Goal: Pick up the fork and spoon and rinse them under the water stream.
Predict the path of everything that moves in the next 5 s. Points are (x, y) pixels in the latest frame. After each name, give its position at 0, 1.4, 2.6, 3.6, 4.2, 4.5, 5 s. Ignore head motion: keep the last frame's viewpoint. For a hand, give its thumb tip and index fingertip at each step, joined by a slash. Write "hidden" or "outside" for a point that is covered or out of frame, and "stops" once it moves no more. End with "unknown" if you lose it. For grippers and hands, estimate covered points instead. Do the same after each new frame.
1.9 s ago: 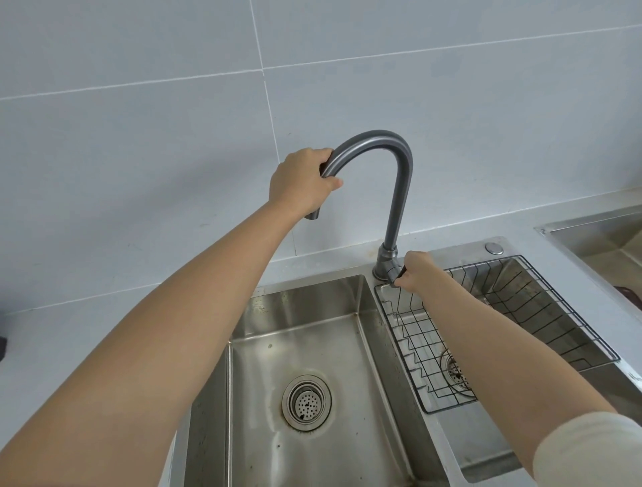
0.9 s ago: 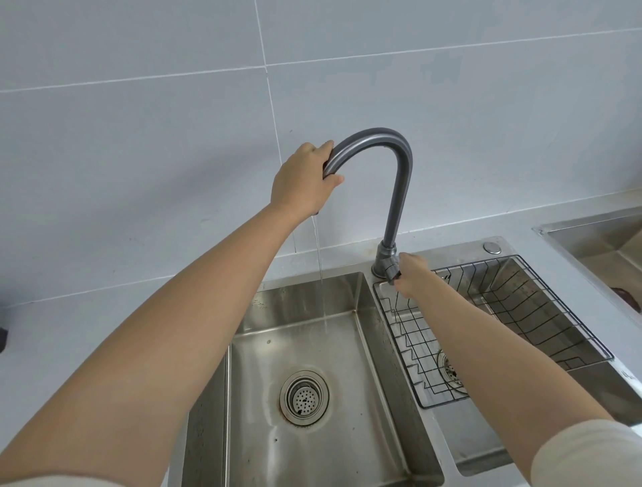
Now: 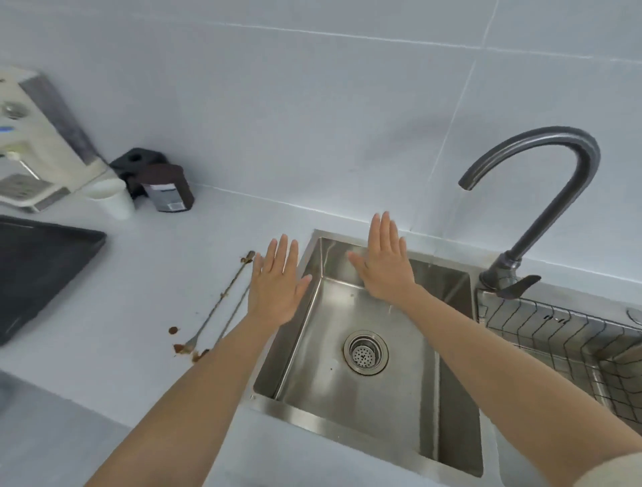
long twisted metal fork-spoon: (233, 314) (228, 301) (385, 302) (415, 287) (419, 287) (422, 281) (421, 277)
left hand: (314, 269)/(290, 240) (231, 308)/(226, 314) (381, 318)/(373, 323) (408, 302)/(401, 310) (411, 302)/(406, 308) (413, 295)/(412, 301) (414, 293)/(408, 300)
right hand: (350, 250)/(377, 215) (246, 291)/(240, 287) (396, 293)/(400, 296) (446, 234)/(433, 235) (439, 228)/(438, 240) (441, 230)/(436, 234) (431, 241)/(432, 240)

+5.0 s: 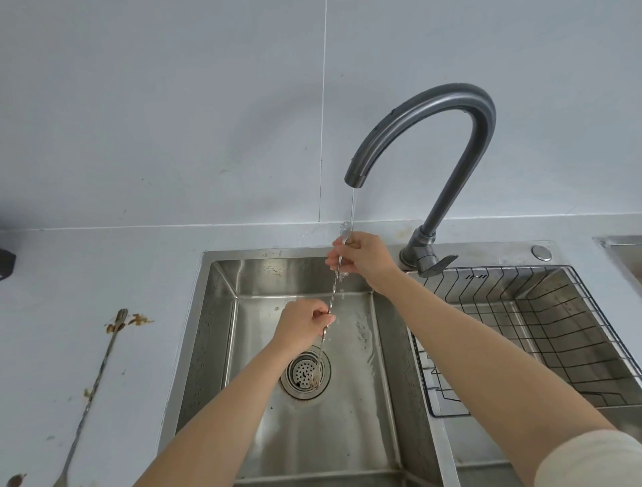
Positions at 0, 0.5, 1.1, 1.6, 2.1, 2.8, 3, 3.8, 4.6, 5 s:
long twisted metal fork-spoon: (332, 301) (334, 291) (335, 294) (334, 292) (332, 292) (331, 296) (330, 298) (330, 292) (344, 267) (349, 236)
left hand: (332, 313)/(328, 322) (335, 300)/(331, 308) (337, 302)/(332, 305) (336, 300)/(328, 310) (335, 300)/(326, 309) (335, 303)/(326, 310) (332, 308)/(323, 314) (330, 302)/(324, 314) (345, 280)/(345, 291) (356, 249)/(359, 253)
right hand: (335, 245)/(335, 247) (336, 244)/(336, 247) (334, 251)/(335, 239) (343, 247)/(347, 228) (338, 254)/(343, 235) (350, 215)/(346, 226) (348, 215)/(343, 227) (341, 211)/(338, 219) (343, 210)/(336, 216) (340, 223)/(336, 218)

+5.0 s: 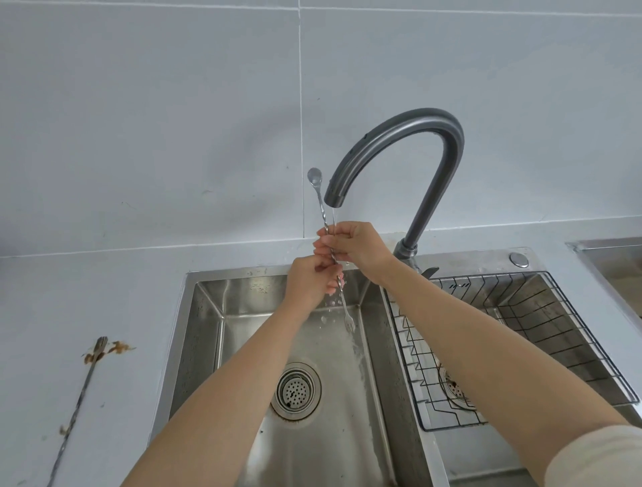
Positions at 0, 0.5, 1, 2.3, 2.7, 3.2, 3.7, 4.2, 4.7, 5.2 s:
long twisted metal fork-spoon: (332, 253) (329, 249) (305, 245) (315, 286) (318, 295) (319, 322) (313, 322) (310, 320) (307, 322) (304, 319)
left hand: (339, 266)/(342, 270) (335, 248)/(343, 251) (311, 241)/(317, 240) (306, 294)/(311, 285) (318, 314)/(320, 317) (319, 342)/(320, 342) (315, 339)/(317, 343) (310, 339)/(311, 339) (308, 339)/(303, 339) (309, 333)/(303, 334)
right hand: (323, 241)/(319, 236) (318, 239)/(314, 245) (339, 229)/(335, 235) (314, 266)/(308, 274) (319, 262)/(314, 257) (323, 259)/(323, 250) (321, 247)/(322, 248) (328, 239)/(330, 245) (341, 240)/(326, 253) (311, 259)/(315, 247)

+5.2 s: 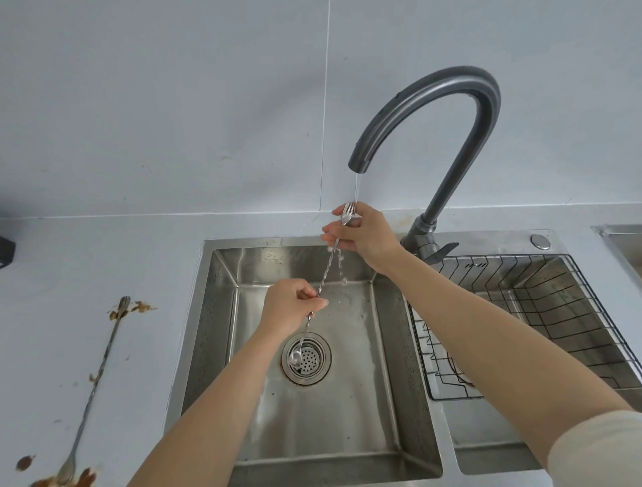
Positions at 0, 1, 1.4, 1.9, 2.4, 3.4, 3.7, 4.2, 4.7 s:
long twisted metal fork-spoon: (321, 287) (353, 229) (353, 216) (356, 208) (345, 269) (346, 314) (355, 356) (365, 380) (371, 385)
left hand: (325, 302)/(319, 301) (349, 240)/(356, 249) (353, 224)/(364, 231) (353, 217)/(363, 224) (350, 284)/(347, 285) (350, 324)/(346, 327) (358, 370)/(355, 375) (357, 381)/(368, 389) (363, 384)/(368, 389)
right hand: (330, 228)/(335, 216) (356, 183)/(346, 207) (346, 202)/(348, 195) (359, 177)/(350, 187) (347, 209)/(338, 215) (343, 288)/(338, 271) (352, 338)/(351, 322) (369, 359)/(363, 358) (373, 362)/(371, 362)

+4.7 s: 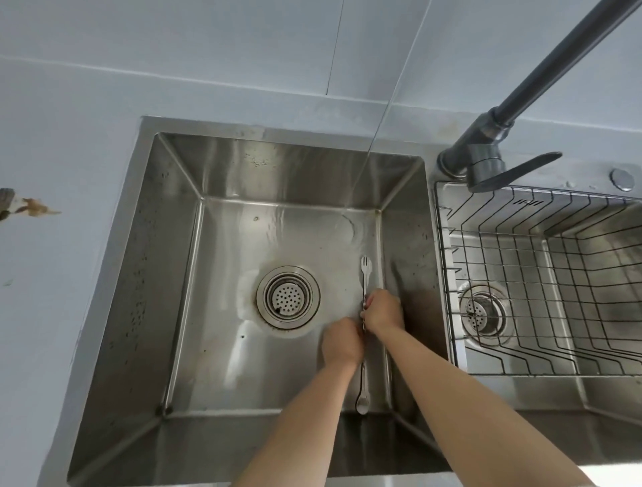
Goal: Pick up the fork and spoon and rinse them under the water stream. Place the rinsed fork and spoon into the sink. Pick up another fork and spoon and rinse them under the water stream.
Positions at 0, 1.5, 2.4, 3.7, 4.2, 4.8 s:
long twisted metal fork-spoon: (5, 199) (20, 309) (30, 287) (297, 263) (264, 203) (259, 191)
left hand: (356, 333)/(360, 339) outside outside (288, 291)/(286, 324) (243, 195)/(235, 229) (245, 170)/(232, 199)
right hand: (371, 309)/(367, 308) outside outside (399, 141)/(376, 148) (388, 108)/(376, 100) (376, 104)/(368, 112)

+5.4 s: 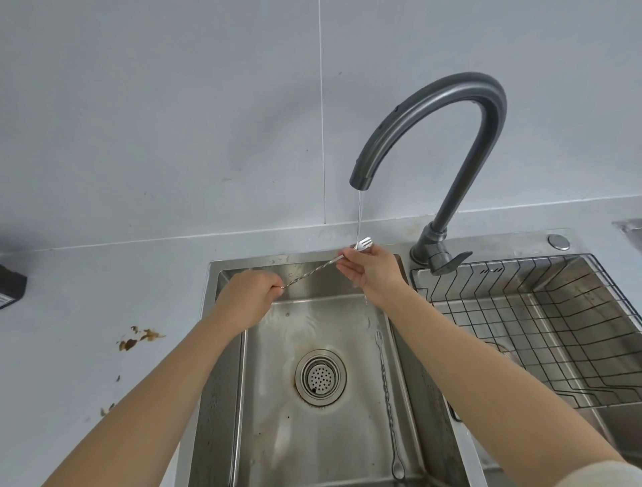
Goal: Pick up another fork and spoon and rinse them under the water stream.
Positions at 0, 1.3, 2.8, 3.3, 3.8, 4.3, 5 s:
long twisted metal fork-spoon: (286, 285) (284, 287) (300, 267) (310, 254) (340, 240) (347, 230) (280, 224)
left hand: (280, 281)/(276, 290) (284, 284)/(280, 286) (291, 263)/(287, 266) (301, 250)/(299, 252) (310, 237)/(319, 240) (310, 218)/(325, 216) (224, 235)/(244, 233)
right hand: (342, 249)/(346, 249) (362, 232)/(350, 241) (352, 227)/(337, 242) (350, 225)/(340, 238) (392, 221)/(369, 236) (405, 241)/(403, 245) (337, 233)/(342, 239)

